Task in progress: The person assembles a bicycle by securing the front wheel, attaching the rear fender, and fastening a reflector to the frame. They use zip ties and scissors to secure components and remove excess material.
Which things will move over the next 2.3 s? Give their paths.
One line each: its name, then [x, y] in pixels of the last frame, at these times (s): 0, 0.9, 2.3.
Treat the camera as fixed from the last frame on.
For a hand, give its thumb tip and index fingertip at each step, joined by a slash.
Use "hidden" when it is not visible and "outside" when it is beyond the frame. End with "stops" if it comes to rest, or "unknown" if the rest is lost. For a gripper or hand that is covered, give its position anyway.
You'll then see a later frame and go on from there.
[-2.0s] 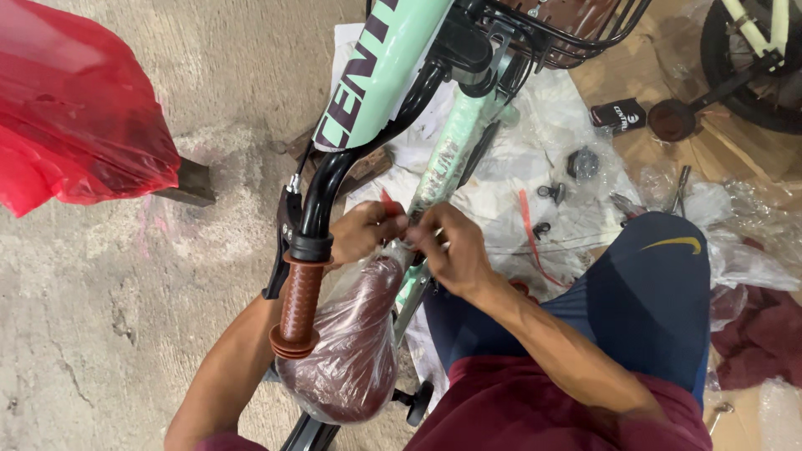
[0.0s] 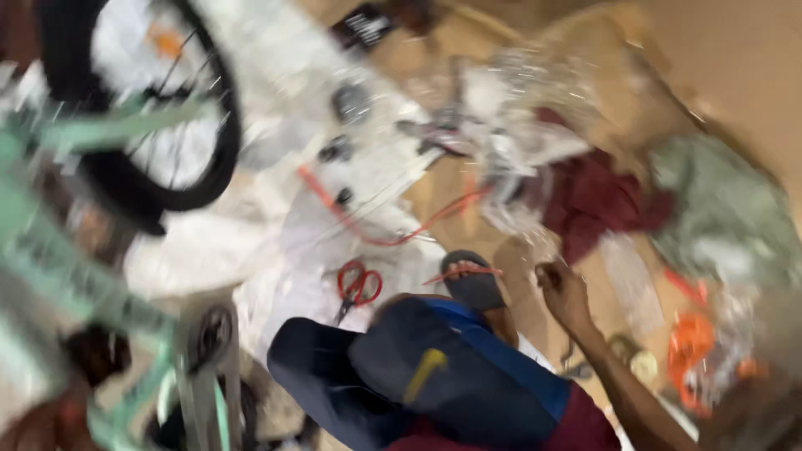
red-handled scissors: [355, 289] [382, 305] [367, 320]
red plastic tie piece: hidden [32, 441] [256, 349]
left hand: [77, 423]/[69, 401] [48, 435]/[38, 434] [263, 384]/[268, 375]
right hand: [537, 271]/[534, 265] [413, 258]/[389, 255] [390, 281]/[374, 251]

